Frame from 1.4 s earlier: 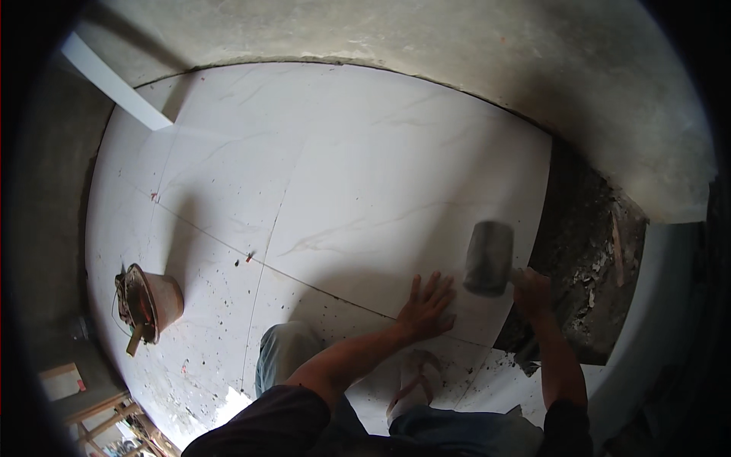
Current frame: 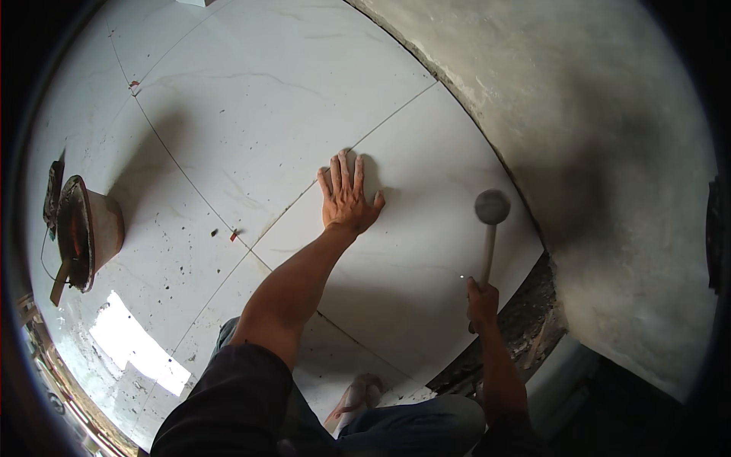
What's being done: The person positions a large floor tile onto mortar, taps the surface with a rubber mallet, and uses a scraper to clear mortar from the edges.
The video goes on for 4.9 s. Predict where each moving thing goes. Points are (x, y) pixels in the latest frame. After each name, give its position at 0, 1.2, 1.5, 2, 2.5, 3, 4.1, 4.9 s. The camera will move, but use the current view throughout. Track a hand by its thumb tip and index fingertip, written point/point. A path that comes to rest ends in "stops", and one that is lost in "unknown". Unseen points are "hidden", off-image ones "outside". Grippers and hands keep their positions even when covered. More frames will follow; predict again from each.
rubber mallet with wooden handle: (490, 231) (452, 223) (407, 211) (418, 204) (466, 216) (437, 251) (423, 240) (447, 250)
left hand: (377, 191)/(355, 153) (373, 195)/(354, 156) (372, 195)/(354, 158) (371, 192)/(351, 157) (381, 199)/(370, 158) (398, 170)/(403, 130) unknown
right hand: (468, 274)/(469, 293) (433, 255)/(439, 274) (410, 267)/(417, 284) (407, 257)/(411, 275) (417, 266)/(417, 280) (405, 299)/(405, 310) (397, 295)/(396, 310) (420, 302)/(418, 311)

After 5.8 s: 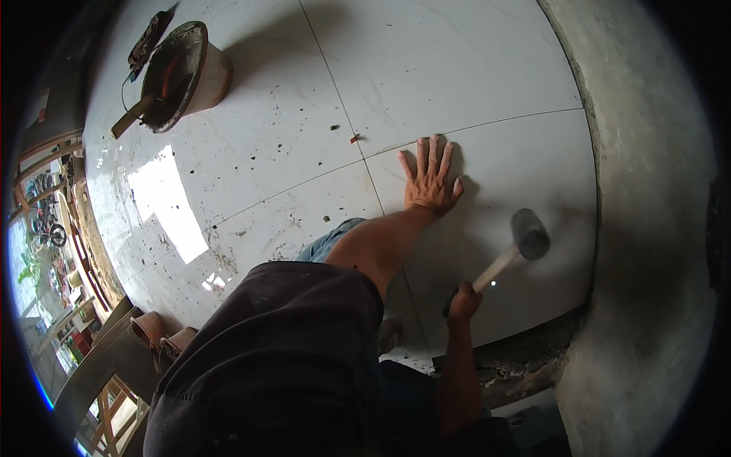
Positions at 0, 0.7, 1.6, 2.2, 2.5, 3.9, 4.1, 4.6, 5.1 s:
rubber mallet with wooden handle: (516, 248) (549, 268) (550, 243) (559, 245) (556, 259) (527, 271) (534, 272) (523, 264) (521, 270)
left hand: (462, 183)/(452, 144) (441, 178)/(421, 139) (441, 178)/(420, 138) (435, 179)/(414, 141) (438, 179)/(418, 140) (438, 191)/(434, 150) (438, 195)/(433, 153) (506, 176)/(517, 139) unknown
right hand: (466, 286)/(461, 292) (474, 282)/(469, 290) (472, 279)/(467, 285) (484, 264)/(481, 275) (480, 266)/(475, 274) (462, 285)/(456, 292) (466, 288)/(460, 293) (469, 285)/(464, 292) (483, 286)/(473, 296)

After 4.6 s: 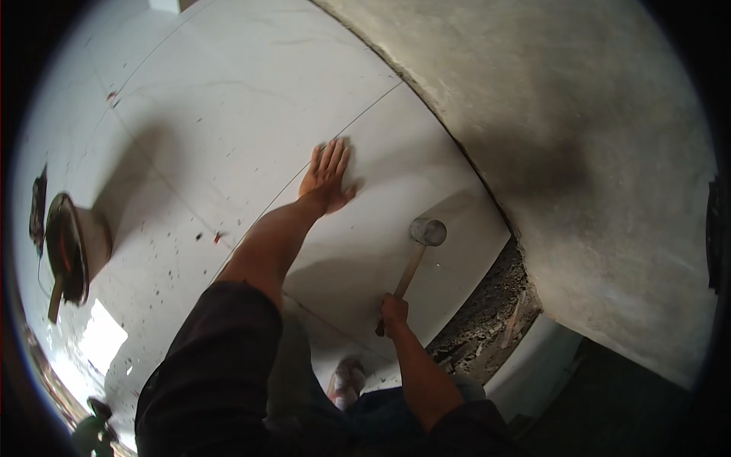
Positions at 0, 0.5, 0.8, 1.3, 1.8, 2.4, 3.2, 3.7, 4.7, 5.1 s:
rubber mallet with wooden handle: (421, 246) (421, 252) (433, 253) (449, 262) (419, 261) (422, 266) (420, 283) (421, 276) (415, 286) (425, 278)
right hand: (386, 293)/(385, 301) (397, 287)/(394, 301) (406, 293)/(405, 304) (420, 306)/(420, 315) (412, 316)/(410, 322) (418, 324)/(415, 324) (414, 326)/(409, 330) (412, 329)/(408, 333) (409, 327)/(404, 326) (402, 322)/(399, 324)

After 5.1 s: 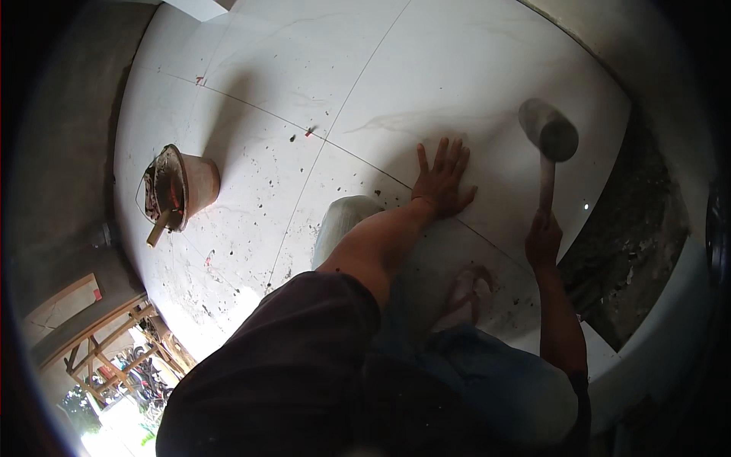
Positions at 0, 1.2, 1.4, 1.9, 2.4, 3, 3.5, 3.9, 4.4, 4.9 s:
rubber mallet with wooden handle: (549, 150) (559, 132) (555, 137) (552, 145) (565, 138) (573, 127) (564, 145) (582, 168) (576, 188) (574, 152)
left hand: (472, 196)/(464, 155) (436, 159)/(418, 129) (467, 229)/(486, 192) (504, 259)/(529, 229) (504, 256)/(528, 223) (501, 256)/(523, 223) (503, 253)/(526, 221) (503, 252)/(526, 218) (507, 258)/(516, 219) (501, 242)/(517, 195)
right hand: (533, 210)/(532, 221) (543, 213)/(545, 219) (544, 213)/(546, 221) (553, 209)/(559, 222) (562, 213)/(565, 225) (559, 219)/(561, 229) (556, 225)/(558, 235) (562, 236)/(560, 246) (562, 240)/(560, 245) (561, 223)/(559, 230)

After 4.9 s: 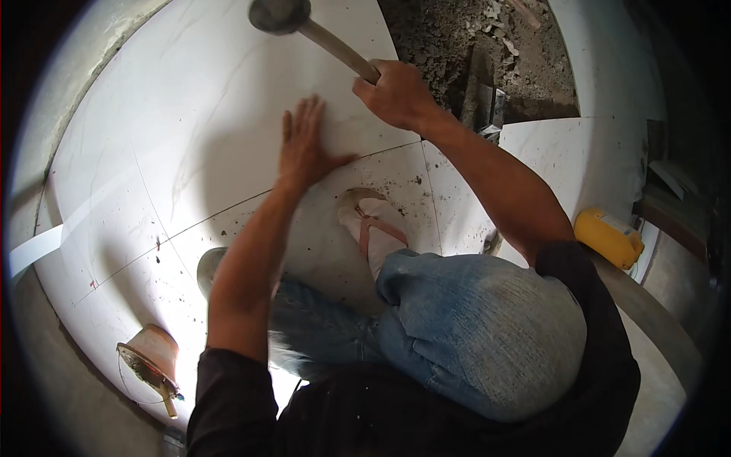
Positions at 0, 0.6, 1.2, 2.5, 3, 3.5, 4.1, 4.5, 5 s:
rubber mallet with wooden handle: (302, 25) (335, 88) (360, 73) outside outside outside outside outside outside
left hand: (349, 154)/(316, 107) (266, 141)/(236, 124) (325, 127)/(294, 112) (345, 136)/(323, 94) (264, 51)/(238, 37) (247, 25)/(226, 11) (168, 50)/(139, 65) (170, 98)/(141, 107) (175, 142)/(150, 164)
right hand: (363, 83)/(376, 89) (380, 111)/(391, 109) (410, 82)/(419, 81) (329, 37)/(345, 48) (310, 21)/(328, 30) (318, 1)/(340, 11) (323, 8)/(338, 15) outside/(338, 6) outside/(344, 0)

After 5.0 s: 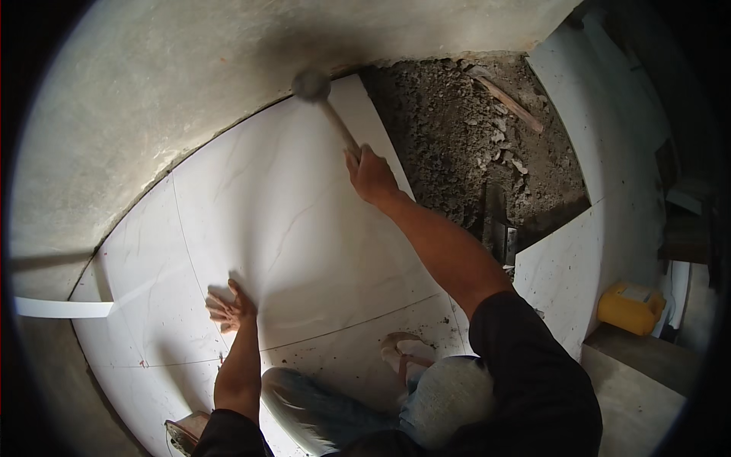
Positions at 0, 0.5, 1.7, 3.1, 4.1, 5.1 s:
rubber mallet with wooden handle: (321, 102) (329, 124) (395, 327) stops
long flat mortar scraper: (496, 224) (496, 224) (496, 224) (398, 126) (421, 153) (424, 185)
left hand: (230, 280)/(207, 293) (221, 288)/(203, 304) (313, 289)/(289, 282) (329, 306)/(295, 295) (324, 299)/(291, 290) (322, 298)/(290, 289)
right hand: (345, 150)/(360, 160) (351, 163)/(365, 170) (489, 235)/(507, 221) (399, 115)/(404, 121) (429, 145)/(430, 149) (433, 177)/(435, 176)

